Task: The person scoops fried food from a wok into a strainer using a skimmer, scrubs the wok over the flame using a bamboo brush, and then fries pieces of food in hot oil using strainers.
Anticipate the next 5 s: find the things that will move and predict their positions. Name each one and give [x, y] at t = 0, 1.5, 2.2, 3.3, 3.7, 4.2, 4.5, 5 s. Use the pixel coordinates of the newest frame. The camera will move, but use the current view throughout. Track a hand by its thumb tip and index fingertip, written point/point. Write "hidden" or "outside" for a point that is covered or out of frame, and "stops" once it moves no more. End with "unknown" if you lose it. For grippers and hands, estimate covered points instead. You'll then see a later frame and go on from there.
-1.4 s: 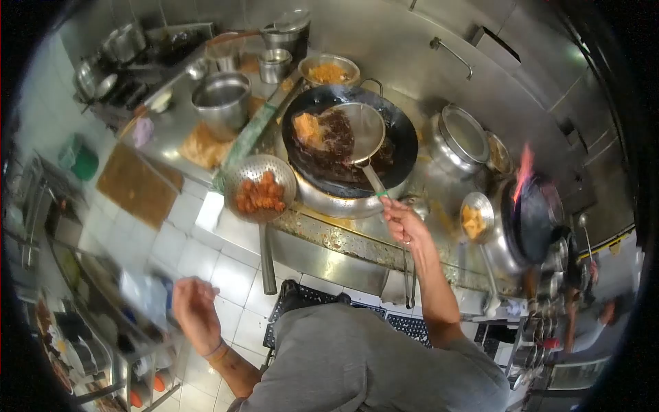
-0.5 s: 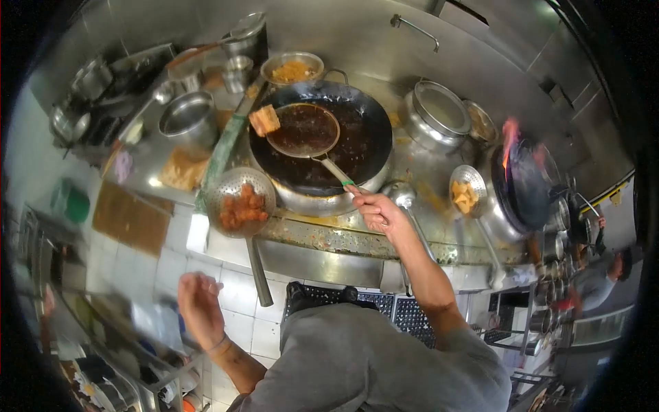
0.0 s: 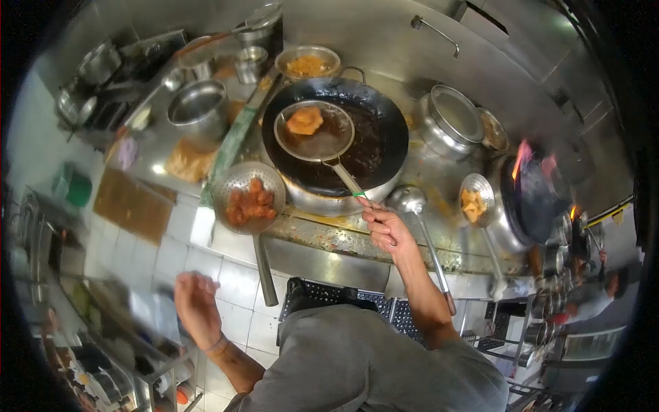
wire mesh skimmer with green-banded handle: [314, 132] [334, 135] stops
large perforated steel strainer: [249, 197] [214, 187] [470, 281] [491, 366] [495, 392] outside hidden hidden
large golden fried chunk: [304, 121] [329, 125] stops
batch of reddish fried meat pieces: [250, 203] [220, 196] [468, 292] [491, 368] [494, 395] outside hidden hidden
left hand: [187, 279]/[190, 278] [236, 290]/[234, 286] [409, 388]/[411, 379] [491, 354]/[490, 352] [501, 382]/[501, 381] outside outside unknown
right hand: [370, 211]/[359, 199] [370, 303]/[366, 296] [419, 354]/[418, 346] [421, 397]/[419, 397] outside outside stops

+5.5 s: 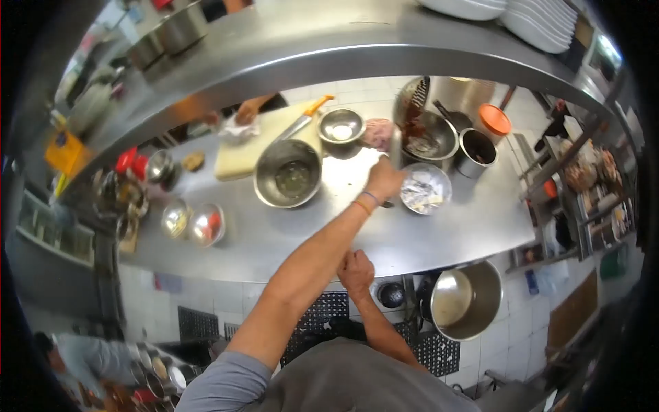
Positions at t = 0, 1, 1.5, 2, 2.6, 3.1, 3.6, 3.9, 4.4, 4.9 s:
large perforated steel strainer: [412, 103] [129, 320] hidden hidden hidden hidden hidden hidden hidden hidden
left hand: [396, 171]/[386, 166] [226, 369]/[216, 352] outside unknown
right hand: [349, 259]/[349, 251] [329, 261]/[326, 248] [296, 344]/[286, 338] outside unknown

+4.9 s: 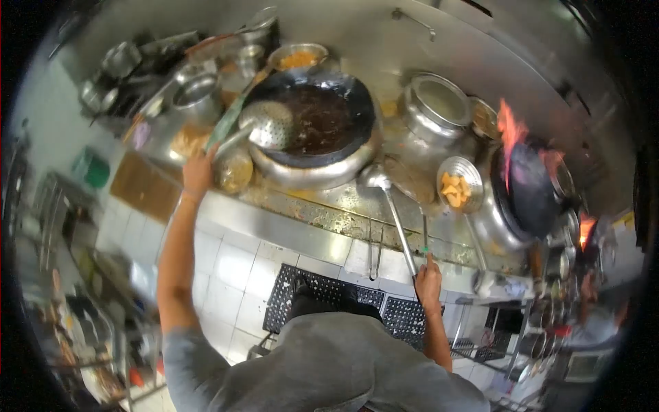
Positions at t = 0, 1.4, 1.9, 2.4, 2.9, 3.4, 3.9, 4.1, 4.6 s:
shallow flour-dusted metal dish: hidden outside outside [251, 343] [349, 234] [349, 197] [340, 194] [334, 203] [335, 195]
batch of flour-coated food strips: hidden outside outside [256, 329] [340, 231] [345, 201] [342, 195] [341, 212] [336, 203]
left hand: [205, 164]/[216, 142] outside outside [257, 366]/[252, 362] [324, 260]/[323, 256] [316, 214]/[319, 206] [306, 204]/[311, 196] [306, 212]/[311, 205] [306, 203]/[307, 196]
right hand: [422, 267]/[428, 254] [350, 264]/[351, 249] [363, 256]/[364, 245] [398, 230]/[397, 224] [396, 227]/[388, 213] [390, 206]/[385, 193] [376, 206]/[373, 197] [368, 213]/[363, 207] [374, 207]/[369, 200]

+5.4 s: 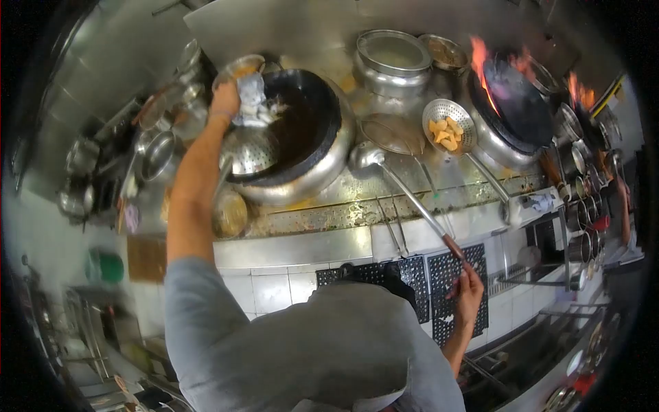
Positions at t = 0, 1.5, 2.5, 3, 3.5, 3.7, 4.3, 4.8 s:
wire mesh skimmer with green-banded handle: [392, 135] [392, 135] [393, 135] [393, 135] [387, 77] [317, 51] [246, 96] [270, 84]
shallow flour-dusted metal dish: [250, 100] [323, 214] outside hidden hidden hidden hidden hidden
batch of flour-coated food strips: [261, 113] [283, 119] stops
left hand: [231, 92]/[233, 87] [317, 243]/[315, 247] outside [304, 399]/[300, 398] [286, 313]/[276, 316] [294, 309]/[289, 308] [294, 309]/[294, 307] [333, 281]/[331, 281]
right hand: [463, 272]/[461, 262] [323, 215]/[321, 213] [379, 152]/[377, 147] [438, 197]/[440, 179] [441, 183]/[436, 175] [385, 172]/[376, 162] [313, 155]/[316, 156] [356, 185]/[354, 181]

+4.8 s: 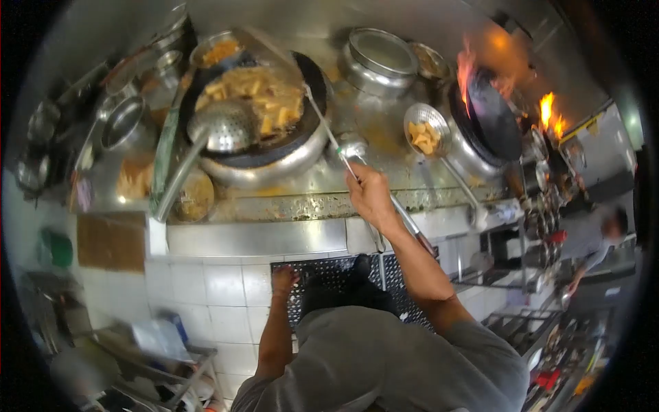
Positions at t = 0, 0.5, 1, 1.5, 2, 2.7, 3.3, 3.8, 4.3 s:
wire mesh skimmer with green-banded handle: [270, 57] [340, 113] [375, 111] [364, 104] [351, 68] [278, 54] [208, 80] [203, 61] [191, 69]
left hand: [296, 274]/[295, 274] [309, 249]/[312, 247] [322, 265]/[324, 263] [327, 259]/[329, 258] [335, 237]/[339, 237] [325, 238]/[330, 236] unknown
right hand: [351, 174]/[349, 170] [372, 244]/[369, 216] [402, 236]/[396, 211] [394, 227]/[387, 200] [363, 177]/[357, 160] [344, 133]/[342, 136] [312, 143]/[310, 145] [317, 150]/[311, 146] [300, 133]/[298, 133]

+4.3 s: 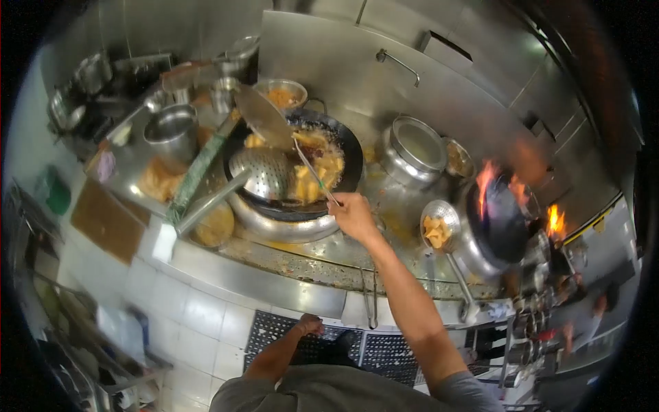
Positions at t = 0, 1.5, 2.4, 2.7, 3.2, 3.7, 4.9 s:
wire mesh skimmer with green-banded handle: [264, 116] [317, 160] [301, 179] [310, 165] [312, 157] [322, 149] [272, 160]
large perforated steel strainer: [261, 173] [265, 149] [296, 134] [287, 132] [278, 133] [267, 144] [188, 145]
large golden fried chunk: hidden [275, 180] [282, 190] [290, 185] [294, 181] hidden hidden
batch of flour-coated food strips: [314, 165] [334, 184] stops
left hand: [322, 316]/[324, 322] [200, 188]/[204, 174] [252, 205]/[251, 183] [248, 204]/[249, 190] [248, 208]/[248, 199] [250, 209]/[249, 209] [187, 242]/[188, 228]
right hand: [333, 205]/[331, 204] [342, 240]/[343, 241] [346, 243]/[344, 237] [341, 244]/[339, 236] [345, 228]/[344, 239] [346, 229]/[344, 235] [341, 260]/[339, 262]

